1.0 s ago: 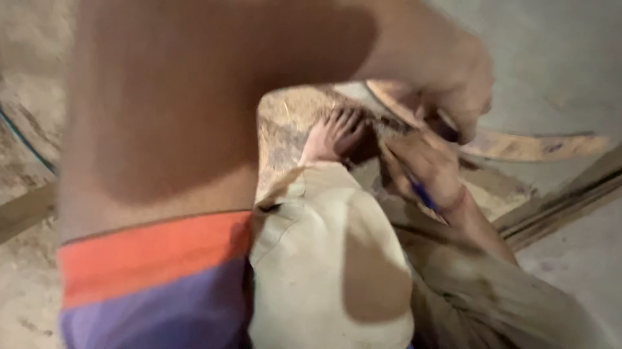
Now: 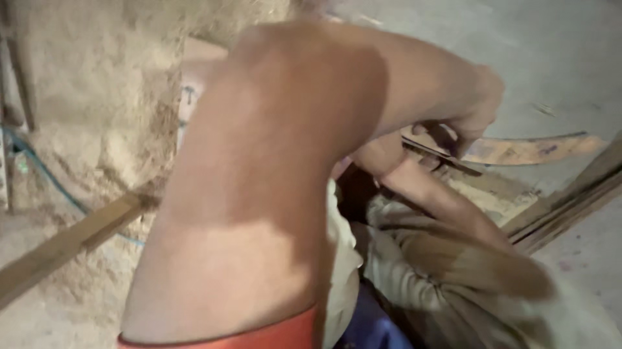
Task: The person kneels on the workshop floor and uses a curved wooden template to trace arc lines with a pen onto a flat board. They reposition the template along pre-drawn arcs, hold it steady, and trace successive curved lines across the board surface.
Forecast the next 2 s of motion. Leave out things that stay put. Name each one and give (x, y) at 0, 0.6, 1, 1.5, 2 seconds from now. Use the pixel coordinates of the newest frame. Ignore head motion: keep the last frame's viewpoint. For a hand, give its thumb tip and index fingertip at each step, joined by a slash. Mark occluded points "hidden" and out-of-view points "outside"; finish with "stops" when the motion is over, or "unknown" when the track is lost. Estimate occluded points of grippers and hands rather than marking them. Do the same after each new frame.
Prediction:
curved wooden template: (457, 147) (424, 141) (426, 144) (432, 143) (386, 98)
blue pen: hidden (559, 208) (589, 189) (476, 220) (495, 251)
left hand: (390, 145)/(377, 151) (443, 156)/(419, 134) (423, 115)/(432, 150) (421, 118)/(433, 149) (349, 91)/(377, 66)
right hand: (351, 129)/(355, 121) (543, 177)/(547, 172) (586, 160)/(589, 158) (481, 196)/(491, 188) (504, 219)/(511, 211)

